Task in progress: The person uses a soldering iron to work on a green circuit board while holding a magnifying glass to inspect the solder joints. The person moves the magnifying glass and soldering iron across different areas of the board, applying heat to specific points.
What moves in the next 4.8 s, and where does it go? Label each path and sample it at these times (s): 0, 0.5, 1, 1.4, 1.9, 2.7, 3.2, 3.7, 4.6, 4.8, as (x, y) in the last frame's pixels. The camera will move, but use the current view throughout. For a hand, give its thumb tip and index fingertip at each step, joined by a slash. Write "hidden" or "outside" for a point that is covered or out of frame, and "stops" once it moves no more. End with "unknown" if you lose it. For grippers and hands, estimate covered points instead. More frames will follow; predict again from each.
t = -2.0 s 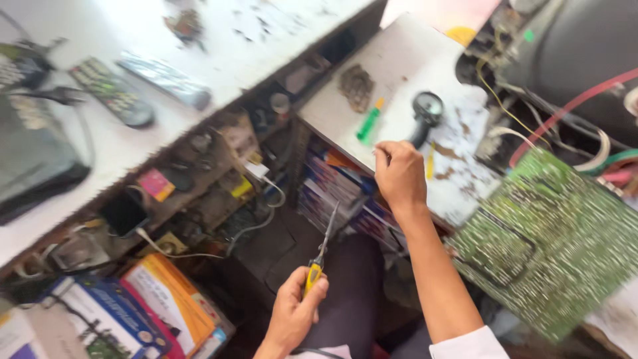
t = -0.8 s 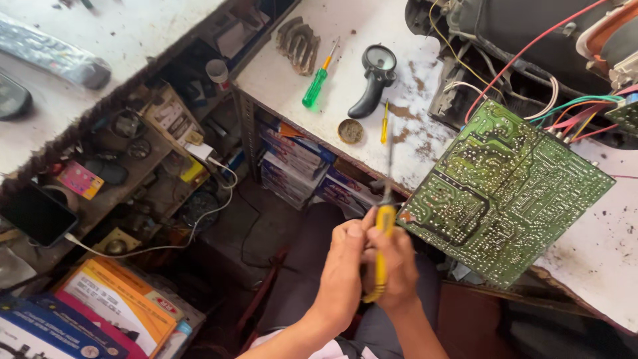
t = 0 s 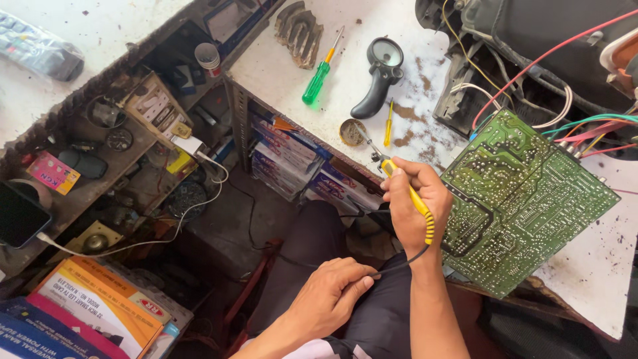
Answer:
yellow-handled soldering iron: (390, 169) (413, 193) (413, 206) (421, 211) (426, 219) (423, 221) (418, 213) (388, 172) (487, 264) (490, 282)
tiny black electronic component: (376, 157) (385, 174) (385, 185) (356, 193) (337, 188) (324, 123) (345, 55) stops
left hand: (372, 281)/(375, 276) (359, 226)/(367, 212) (380, 194)/(384, 188) (354, 197)/(357, 197) (333, 194)/(338, 185) (324, 133)/(325, 120) (311, 129)/(306, 117) (340, 233)/(346, 238) (355, 319)/(346, 305) (362, 309)/(355, 291)
right hand: (398, 171)/(393, 162) (437, 201)/(421, 195) (438, 213)/(419, 207) (447, 214)/(429, 226) (445, 222)/(434, 234) (450, 226)/(433, 238) (446, 225)/(427, 207) (395, 173)/(390, 165) (506, 261)/(499, 283) (500, 280)/(489, 283)

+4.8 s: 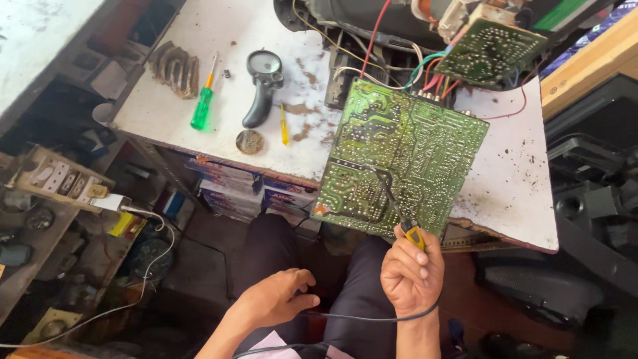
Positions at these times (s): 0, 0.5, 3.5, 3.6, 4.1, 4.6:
yellow-handled soldering iron: (412, 233) (473, 240) hidden (519, 272) (522, 302) (498, 294)
black magnifying glass: (264, 84) (264, 86) (372, 285) (363, 271) (413, 243) (429, 246)
left hand: (316, 300)/(310, 285) (272, 133)/(257, 124) (358, 319)/(367, 297) (361, 300)/(365, 282) (415, 267)/(404, 255) (433, 266)/(415, 255)
right hand: (421, 228)/(408, 234) (486, 232)/(470, 241) (522, 233)/(510, 224) (547, 258)/(534, 246) (547, 315)/(530, 296) (512, 306)/(507, 291)

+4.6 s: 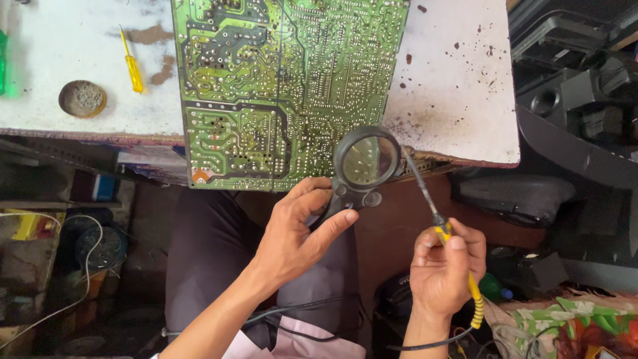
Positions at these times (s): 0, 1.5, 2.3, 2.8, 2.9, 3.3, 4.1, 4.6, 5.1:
yellow-handled soldering iron: (443, 229) (416, 224) (412, 220) stops
black magnifying glass: (354, 190) (358, 204) stops
left hand: (352, 218)/(336, 207) (356, 232)/(348, 214) stops
right hand: (458, 241)/(453, 224) (435, 225)/(422, 217) (427, 229)/(423, 218) stops

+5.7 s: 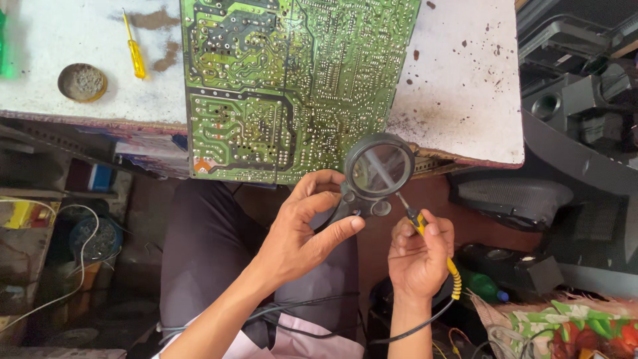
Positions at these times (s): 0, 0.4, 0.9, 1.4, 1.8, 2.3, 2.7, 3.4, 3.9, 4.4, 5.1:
right hand: (434, 227)/(428, 218) (430, 229)/(425, 219) (428, 229)/(422, 218) (429, 228)/(423, 219) (430, 229)/(423, 219) (429, 229)/(424, 220) (425, 231)/(423, 221) (428, 232)/(424, 222) (425, 232)/(421, 221) (427, 232)/(421, 223) (423, 232)/(415, 224)

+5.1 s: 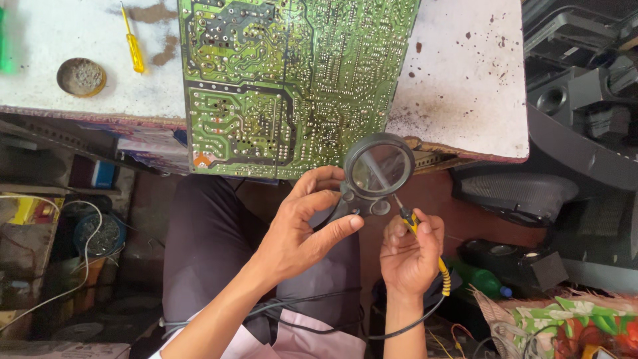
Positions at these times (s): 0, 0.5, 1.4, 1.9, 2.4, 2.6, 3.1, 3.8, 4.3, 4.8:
yellow-handled soldering iron: (410, 219) (412, 220) (411, 221) (407, 222) (411, 223) (415, 223) (427, 220) (424, 210) stops
right hand: (426, 227)/(418, 218) (428, 229)/(422, 218) (426, 231)/(421, 220) (423, 229)/(415, 221) (426, 231)/(421, 220) (429, 233)/(424, 222) (441, 230)/(437, 219) (431, 222)/(436, 209) (430, 221)/(433, 210) (435, 221)/(437, 209)

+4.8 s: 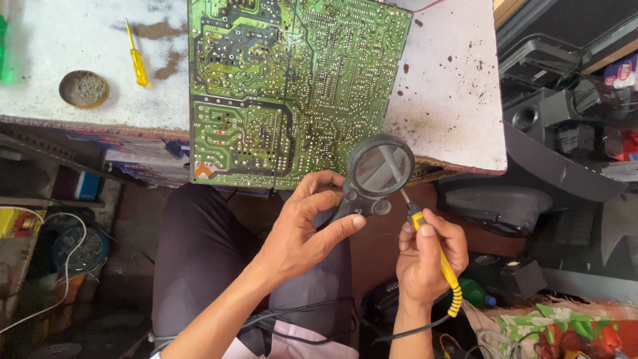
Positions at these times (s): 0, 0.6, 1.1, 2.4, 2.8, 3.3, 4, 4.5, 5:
yellow-handled soldering iron: (417, 217) (419, 216) (406, 235) (407, 230) (406, 230) (407, 230) (409, 229) (407, 228) (421, 225)
black magnifying glass: (366, 198) (363, 202) (356, 211) (359, 209) (359, 209) (360, 208) stops
left hand: (362, 224)/(354, 206) (359, 229)/(348, 211) (353, 238)/(349, 219) (354, 234)/(349, 216) unknown
right hand: (426, 228)/(427, 217) (431, 226)/(431, 215) (421, 245)/(416, 235) (421, 238)/(416, 229) (421, 237)/(415, 228) (422, 238)/(416, 230) (423, 237)/(418, 228) (422, 235)/(416, 227) (436, 233)/(430, 225)

